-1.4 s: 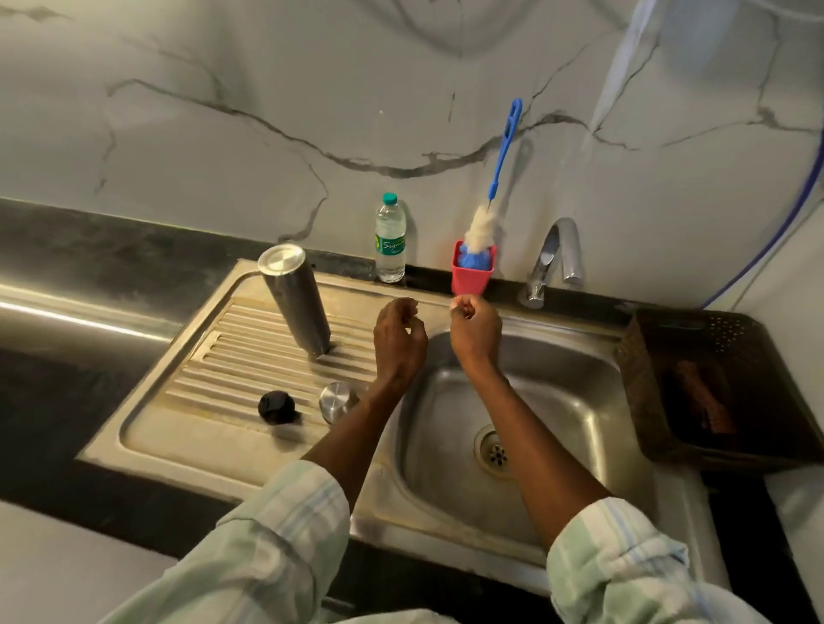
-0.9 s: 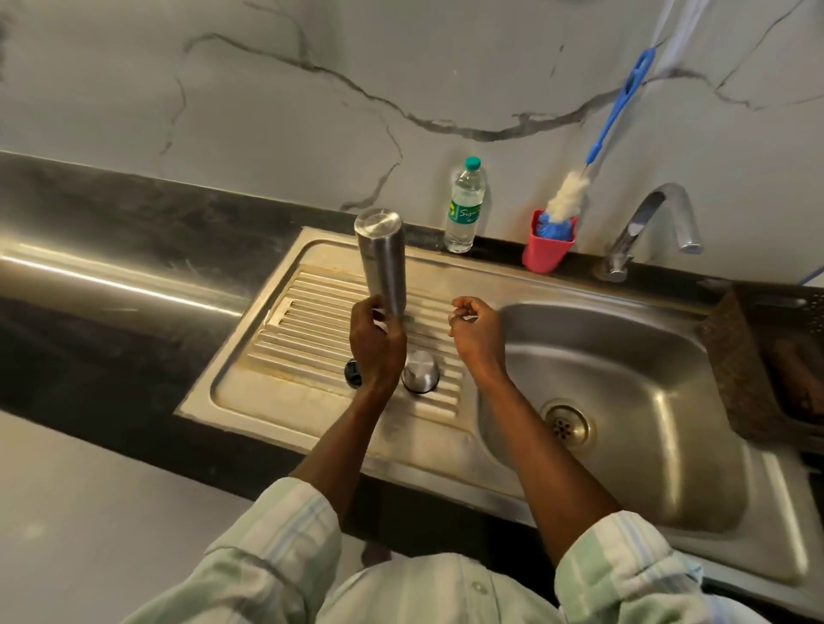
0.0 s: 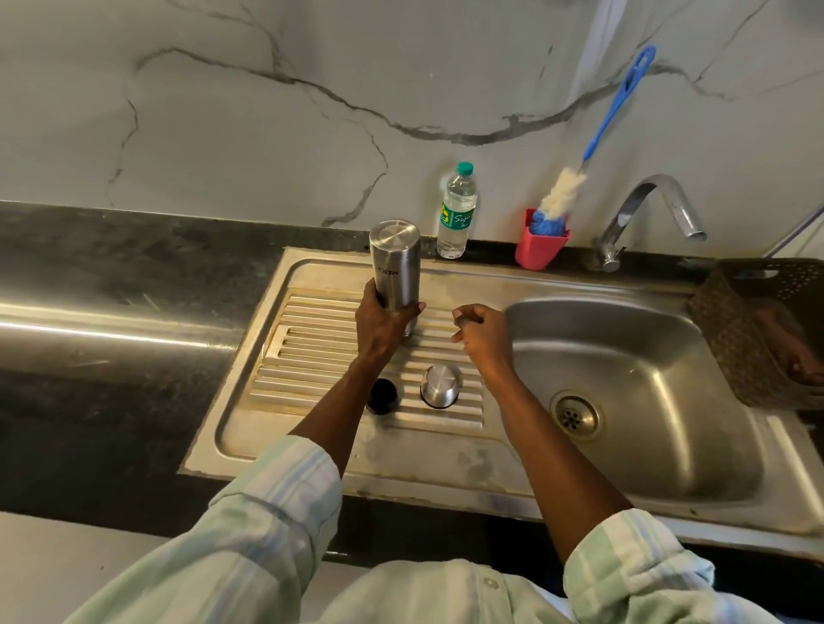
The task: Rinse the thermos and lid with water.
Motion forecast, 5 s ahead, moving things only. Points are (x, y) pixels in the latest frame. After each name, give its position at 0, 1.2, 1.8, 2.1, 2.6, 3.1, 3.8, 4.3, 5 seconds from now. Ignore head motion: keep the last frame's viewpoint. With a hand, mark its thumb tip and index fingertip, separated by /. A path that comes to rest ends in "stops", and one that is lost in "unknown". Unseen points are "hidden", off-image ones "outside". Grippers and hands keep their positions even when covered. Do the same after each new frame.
stainless steel thermos: (397, 274) (625, 342) (625, 329) (630, 333) (644, 321) (654, 315) (633, 314) (612, 300) (632, 318)
chrome faucet handle: (608, 259) (625, 260) stops
left hand: (423, 305)/(390, 287) (639, 355)/(596, 329) (635, 342)/(605, 310) (637, 338)/(614, 306) (657, 312)/(627, 287) (673, 305)/(629, 271) (625, 271)/(601, 270) (561, 267)/(542, 287) (638, 331)/(605, 304)
right hand: (458, 315)/(452, 318) (622, 262)/(608, 267) (623, 289)/(617, 282) (617, 291)/(621, 279) (633, 273)/(630, 269) (666, 255)/(622, 271) (658, 289)/(612, 321) (667, 297)/(654, 300) (613, 284)/(636, 266)

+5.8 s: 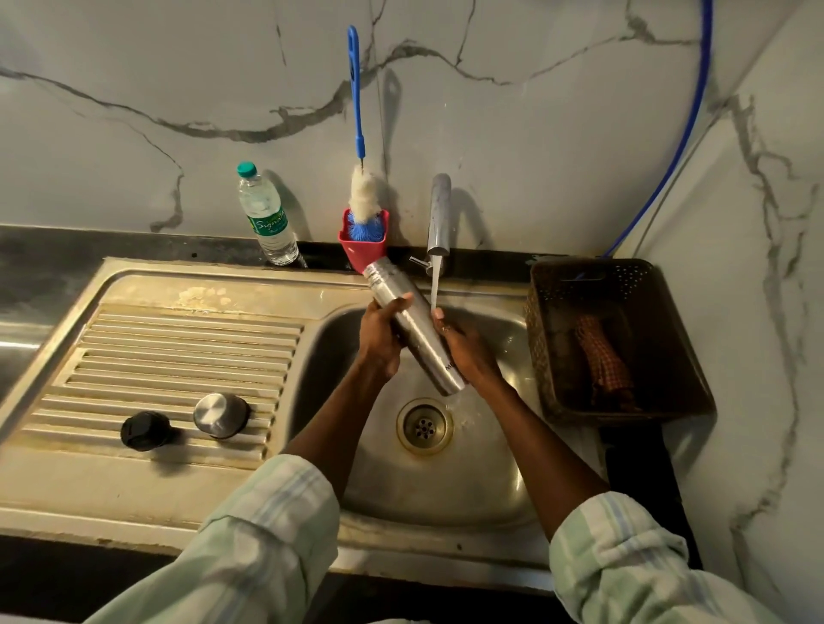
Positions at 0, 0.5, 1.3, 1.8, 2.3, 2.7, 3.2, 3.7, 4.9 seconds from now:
stainless steel thermos: (416, 327) (405, 328) (433, 339) (397, 315) (413, 329) (421, 332) (433, 338) (431, 344) (442, 369)
chrome faucet handle: (418, 262) (418, 262) (418, 262) (418, 262) (418, 262) (418, 262) (421, 262) (434, 268) (434, 268)
left hand: (414, 301)/(399, 296) (387, 326)/(411, 333) (451, 340)/(431, 312) (380, 292)/(386, 304) (392, 319)/(425, 334) (410, 312)/(437, 331) (411, 276)/(426, 269) (405, 315)/(420, 300) (404, 371)/(427, 333)
right hand: (438, 309)/(433, 339) (402, 305)/(427, 288) (442, 260)/(421, 274) (437, 303)/(440, 317) (396, 319)/(458, 267) (394, 310)/(428, 283) (403, 311)/(432, 285) (406, 318)/(431, 294) (424, 335)/(453, 312)

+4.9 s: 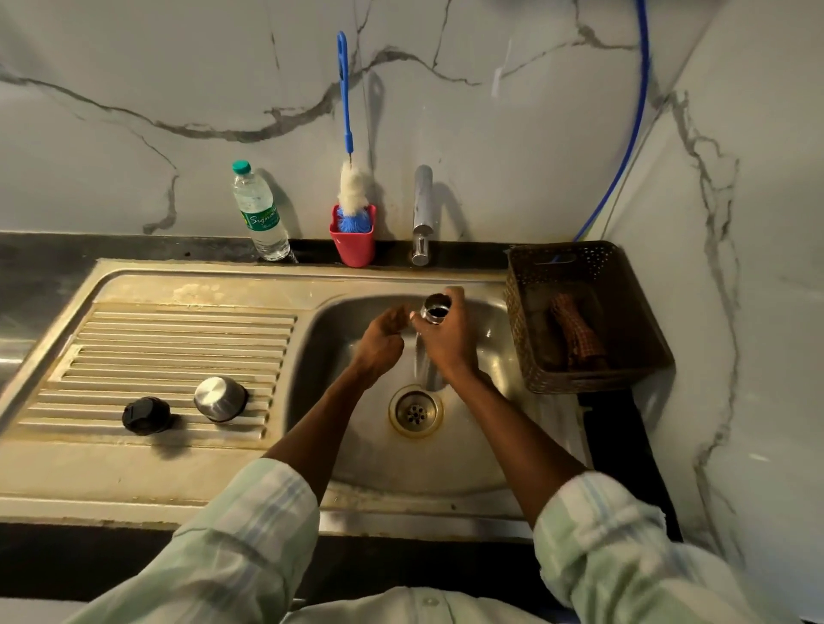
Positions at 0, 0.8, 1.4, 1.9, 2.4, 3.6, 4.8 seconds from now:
stainless steel thermos: (430, 344) (437, 356) (429, 353) (419, 380) (424, 381) (430, 307) (417, 324)
left hand: (395, 349)/(415, 313) (403, 357)/(419, 314) (409, 362)/(426, 321) (425, 377)/(429, 357) (405, 353)/(417, 370) (419, 243)/(413, 245) (401, 262)/(407, 264)
right hand: (412, 312)/(438, 291) (417, 317)/(441, 298) (415, 318)/(436, 298) (456, 305)/(459, 323) (457, 391)/(449, 392) (405, 294)/(427, 262) (392, 333)/(418, 293)

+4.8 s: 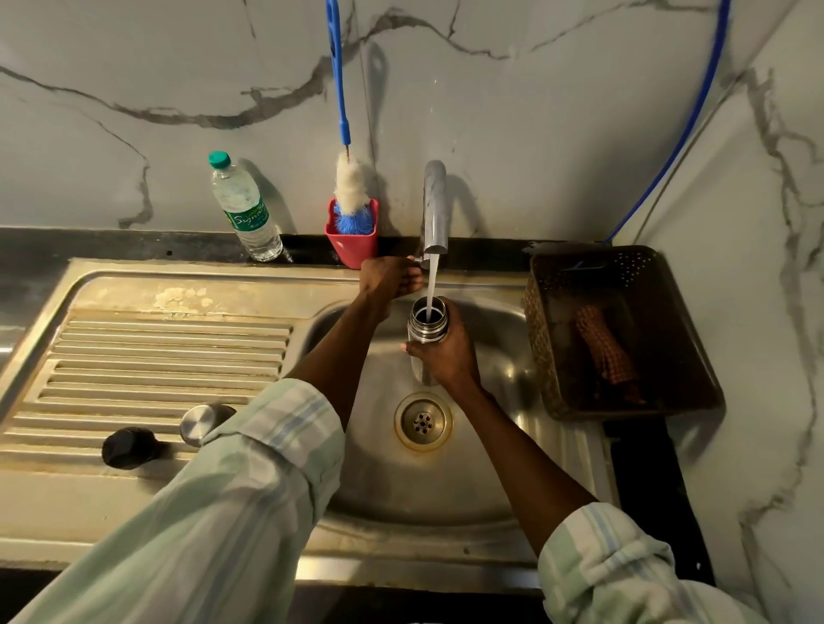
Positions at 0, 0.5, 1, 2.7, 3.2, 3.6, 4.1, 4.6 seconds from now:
stainless steel thermos: (426, 342) (427, 351) (426, 396) (440, 334) (430, 321) (433, 339) (428, 338) (391, 314)
left hand: (408, 267)/(415, 270) (411, 295)/(420, 283) (405, 385)/(404, 389) (436, 248)/(428, 252) (415, 245)/(421, 255) (458, 292)/(428, 277) (401, 267)/(409, 269) (340, 288)/(339, 297)
right hand: (399, 353)/(427, 306) (406, 335)/(443, 296) (462, 364)/(470, 381) (413, 338)/(451, 300) (405, 332)/(441, 290) unknown

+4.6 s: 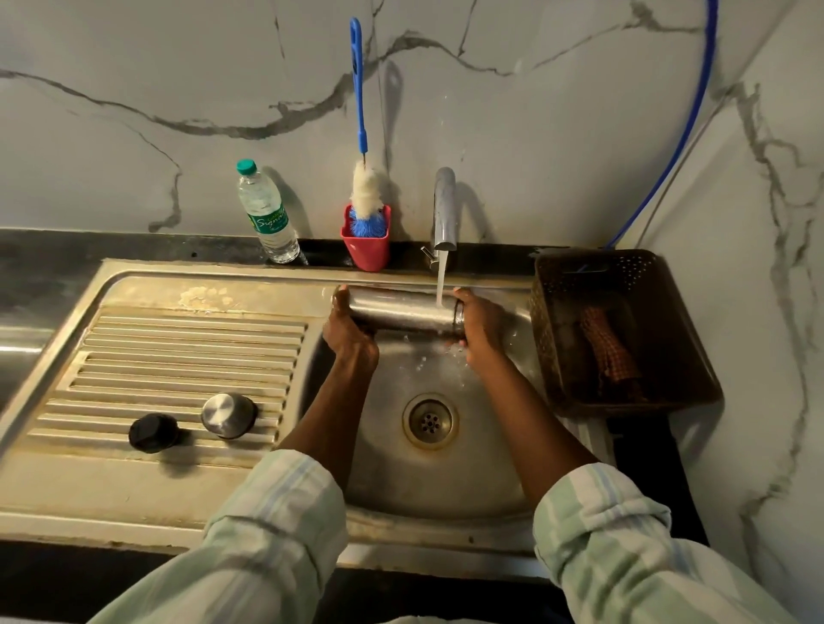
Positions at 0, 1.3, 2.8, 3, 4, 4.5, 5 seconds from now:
stainless steel thermos: (402, 311) (440, 343) (407, 364) (397, 350) (150, 299) stops
left hand: (353, 286)/(353, 296) (435, 258)/(447, 257) (416, 405)/(405, 382) (389, 399)/(393, 371) (125, 342)/(143, 327) (128, 338)/(144, 332) (127, 335)/(143, 331)
right hand: (453, 288)/(452, 306) (416, 354)/(452, 320) (390, 386)/(414, 349) (368, 370)/(406, 325) (93, 315)/(156, 280) (94, 319)/(154, 281) (91, 327)/(153, 283)

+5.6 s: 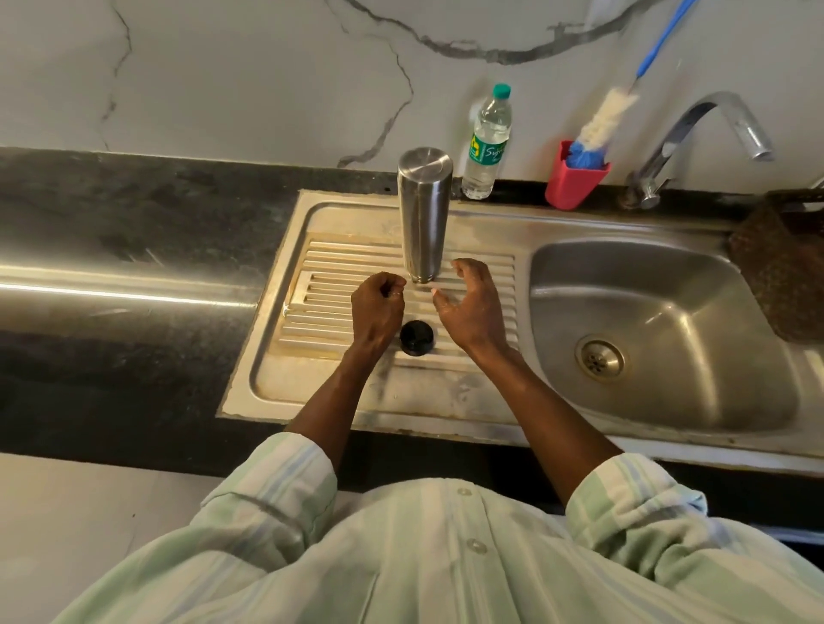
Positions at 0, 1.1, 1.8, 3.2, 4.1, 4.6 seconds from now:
steel thermos lid: hidden (666, 272) (695, 227) (669, 246) (667, 233) (666, 226)
chrome faucet handle: (650, 193) (650, 193) (660, 192) (676, 180) stops
left hand: (395, 288)/(403, 286) (595, 271)/(596, 276) (679, 176)/(657, 184) (684, 222)/(684, 237) (669, 198)/(685, 209) (678, 204)/(680, 203)
right hand: (434, 294)/(454, 263) (652, 283)/(681, 243) (690, 241)/(703, 205) (699, 212)/(681, 212) (683, 190)/(653, 208) (684, 207)/(665, 207)

